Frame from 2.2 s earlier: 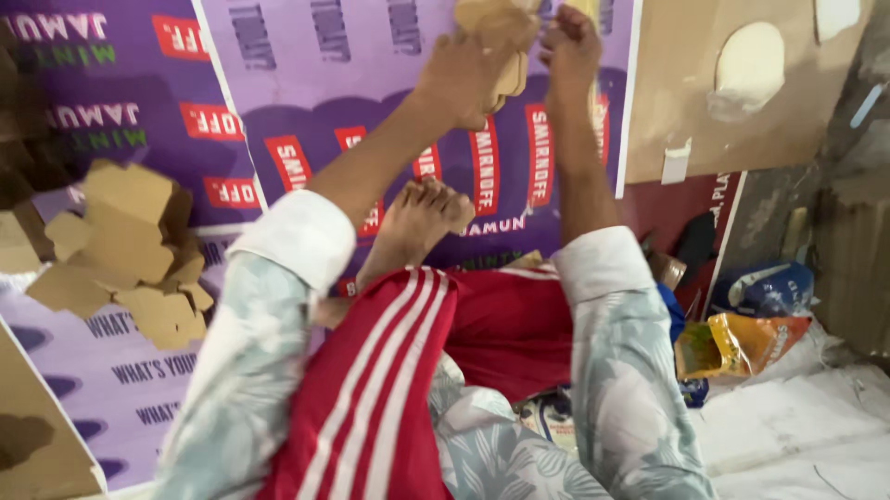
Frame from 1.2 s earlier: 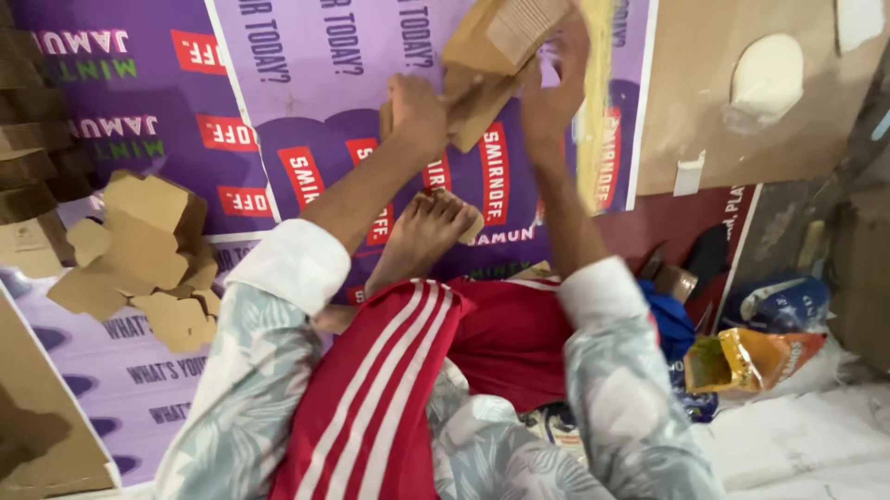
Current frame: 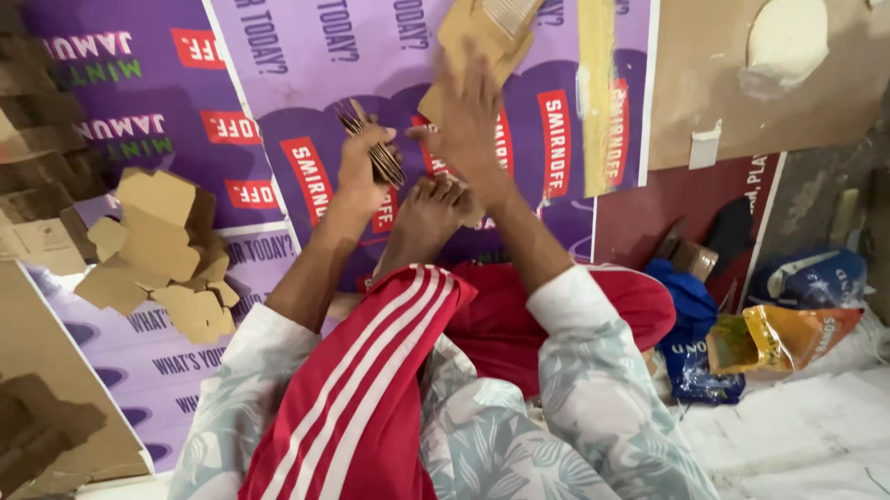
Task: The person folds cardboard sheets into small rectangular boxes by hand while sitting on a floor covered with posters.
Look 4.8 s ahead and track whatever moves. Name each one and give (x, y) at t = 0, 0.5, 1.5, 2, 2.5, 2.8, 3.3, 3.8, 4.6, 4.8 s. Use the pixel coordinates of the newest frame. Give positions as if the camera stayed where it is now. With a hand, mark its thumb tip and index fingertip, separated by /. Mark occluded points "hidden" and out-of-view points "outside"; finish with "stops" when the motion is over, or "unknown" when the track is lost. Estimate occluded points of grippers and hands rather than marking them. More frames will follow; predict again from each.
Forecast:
fanned pile of flat cardboard blanks: (484, 42) (479, 48) (489, 37) (491, 31) (492, 35) (488, 43) (484, 33) (463, 33) (470, 25) (482, 27)
thick stack of folded cardboard boxes: (371, 143) (367, 148) (370, 145) (370, 141) (376, 137) (366, 133) (371, 136) (384, 129) stops
left hand: (385, 132)/(383, 121) (382, 129)/(372, 126) (384, 133)/(373, 124) (386, 129)/(372, 126) (393, 126)/(381, 121) (382, 113)/(372, 109) (386, 120)/(374, 112) (394, 119)/(389, 111) (394, 120)/(386, 108) (385, 114)/(389, 104)
right hand: (420, 133)/(439, 80) (410, 129)/(430, 79) (417, 118)/(442, 59) (426, 100)/(436, 50) (432, 96)/(453, 45) (410, 103)/(415, 78) (398, 111)/(405, 83) (405, 113)/(407, 95) (416, 104)/(413, 83) (410, 100)/(427, 70)

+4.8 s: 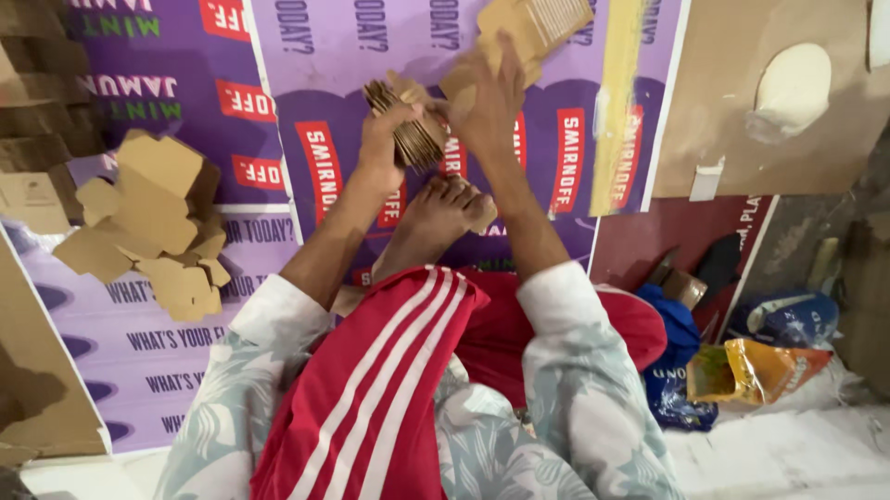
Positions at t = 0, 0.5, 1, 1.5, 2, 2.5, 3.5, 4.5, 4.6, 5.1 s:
fanned pile of flat cardboard blanks: (521, 35) (519, 26) (513, 33) (510, 37) (511, 46) (500, 41) (483, 52) (477, 56) (477, 52) (466, 73)
thick stack of folded cardboard boxes: (406, 124) (390, 113) (399, 120) (394, 122) (393, 130) (391, 125) (375, 132) (363, 137) (374, 136) (479, 162)
left hand: (414, 104)/(419, 95) (404, 99)/(397, 97) (412, 106)/(406, 106) (407, 109)/(398, 106) (407, 117)/(398, 110) (406, 109)/(395, 100) (384, 114)/(377, 117) (370, 119)/(368, 116) (386, 125)/(385, 119) (482, 150)/(483, 137)
right hand: (438, 95)/(460, 68) (455, 96)/(458, 58) (448, 104)/(469, 48) (445, 90)/(470, 45) (448, 89)/(471, 55) (449, 82)/(464, 43) (438, 105)/(453, 48) (441, 76)/(449, 45) (452, 79)/(457, 50) (493, 175)/(515, 147)

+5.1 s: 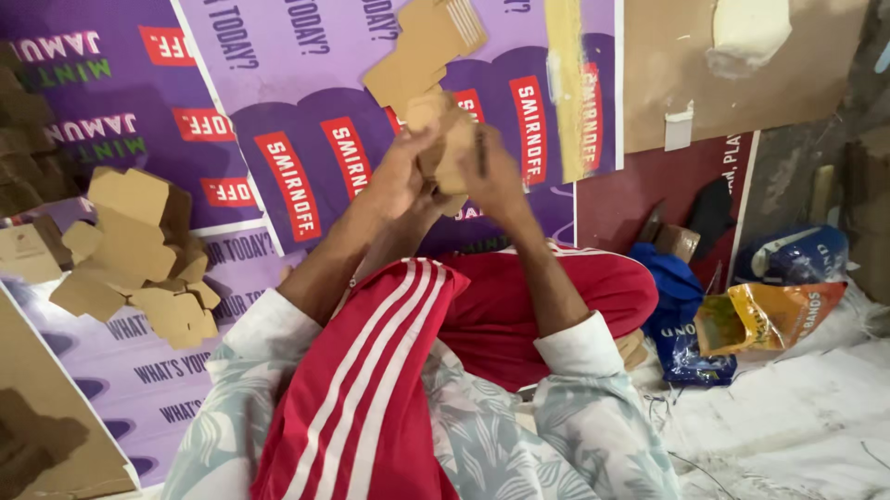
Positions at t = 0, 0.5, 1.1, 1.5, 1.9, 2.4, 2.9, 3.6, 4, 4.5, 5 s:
thick stack of folded cardboard boxes: (442, 142) (506, 142) (453, 143) (462, 156) (454, 155) (443, 161) (536, 138) (459, 147) (438, 153) (444, 161) (449, 153)
left hand: (439, 129)/(441, 116) (481, 170)/(494, 130) (439, 90)/(457, 114) (457, 103)/(464, 124) (451, 108)/(454, 129) (448, 124)/(449, 115) (421, 197)/(426, 175) (424, 115)/(428, 85) (424, 124)/(439, 131) (434, 139)/(441, 128) (429, 172)/(416, 151)
right hand: (459, 152)/(478, 119) (550, 127)/(512, 128) (474, 134)/(524, 100) (508, 127)/(521, 85) (490, 135)/(476, 123) (434, 176)/(444, 154) (553, 133)/(543, 135) (466, 153)/(479, 127) (451, 151)/(457, 132) (469, 128)/(461, 135) (456, 179)/(467, 154)

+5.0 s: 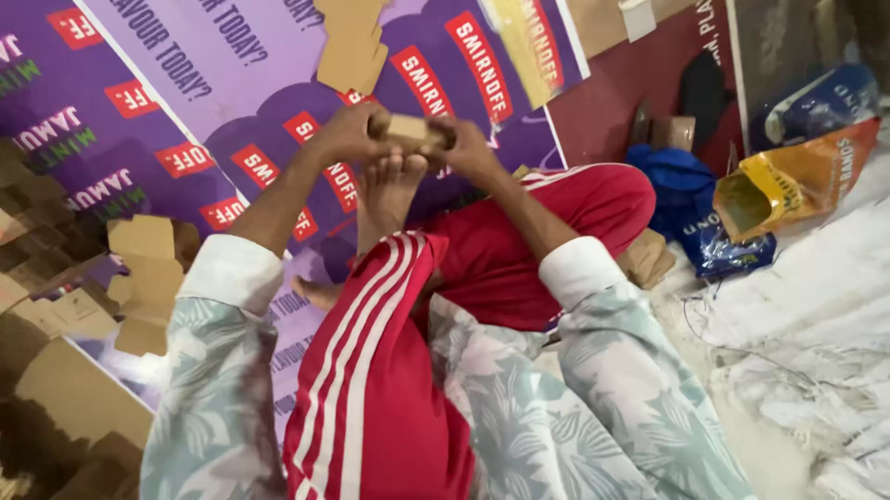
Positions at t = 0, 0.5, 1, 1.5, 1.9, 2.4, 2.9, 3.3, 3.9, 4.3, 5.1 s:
fanned pile of flat cardboard blanks: (352, 39) (350, 12) (341, 14) (341, 28) (340, 30) (343, 33) (343, 24) (315, 40) (300, 43) stops
left hand: (397, 157)/(380, 141) (388, 69)/(385, 27) (357, 65)/(364, 36) (360, 60)/(368, 36) (357, 70)/(367, 33) (357, 67)/(367, 34) (360, 72)/(359, 49) (319, 75)/(305, 57) (264, 92)/(237, 77) (241, 102)/(227, 92) (210, 116)/(246, 99)
right hand: (423, 157)/(428, 129) (540, 48)/(507, 17) (521, 53)/(498, 32) (455, 44)/(397, 9) (452, 35)/(402, 18) (451, 39)/(398, 10) outside outside (410, 10)/outside (300, 51)/(296, 44) (261, 124)/(252, 106)

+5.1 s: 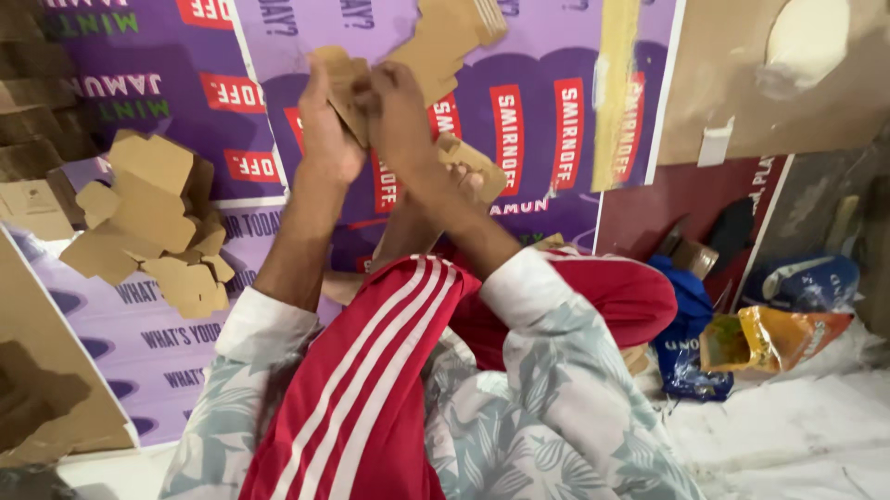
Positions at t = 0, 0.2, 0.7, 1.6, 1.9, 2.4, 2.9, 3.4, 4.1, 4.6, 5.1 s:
fanned pile of flat cardboard blanks: (442, 39) (442, 39) (441, 27) (417, 40) (413, 43) (400, 73) hidden hidden hidden hidden hidden
thin stack of folded cardboard boxes: (345, 94) (348, 104) (386, 102) (371, 98) (332, 120) (297, 109) (376, 121) (489, 127) (484, 80) (473, 105) (546, 104)
left hand: (313, 60)/(357, 60) (343, 51)/(337, 76) (390, 58)/(389, 62) (386, 94)/(387, 85) (351, 103)/(337, 99) (326, 120)/(313, 91) (399, 112)/(397, 94) (488, 121)/(486, 107) (465, 87)/(476, 65) (459, 125)/(472, 98) (448, 173)/(452, 147)
right hand: (361, 93)/(360, 71) (357, 103)/(351, 86) (389, 89)/(396, 74) (392, 82)/(388, 64) (379, 95)/(370, 56) (353, 149)/(342, 120) (385, 97)/(383, 78) (511, 141)/(502, 137) (483, 116)/(525, 70) (486, 118)/(493, 94) (556, 115)/(568, 111)

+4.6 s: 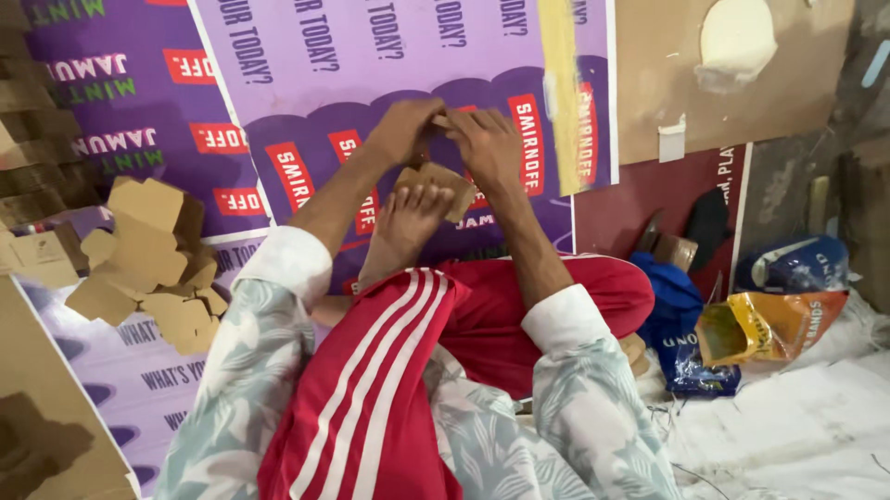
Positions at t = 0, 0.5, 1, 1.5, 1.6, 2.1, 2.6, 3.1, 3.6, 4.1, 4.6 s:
thick stack of folded cardboard boxes: (439, 187) (449, 187) (492, 149) (494, 147) (496, 143) (445, 133) (453, 148) (442, 132) (479, 127) (603, 172) outside
thin stack of folded cardboard boxes: (437, 122) (502, 111) (492, 134) hidden hidden hidden hidden hidden hidden hidden hidden
left hand: (428, 144)/(435, 117) (426, 189)/(428, 166) (457, 162)/(478, 114) (462, 175)/(482, 123) (468, 165)/(480, 116) (462, 146)/(456, 101) (441, 154)/(451, 122) (432, 103)/(435, 102) (374, 115)/(392, 116) (527, 293)/(532, 263) (540, 326)/(524, 278)
right hand: (449, 132)/(452, 110) (513, 119)/(524, 114) (489, 127)/(491, 120) (494, 122)/(503, 117) (517, 120)/(536, 96) (426, 160)/(457, 101) (472, 124)/(473, 123) (439, 167)/(459, 115) (464, 153)/(503, 107) (604, 194)/(619, 167) outside

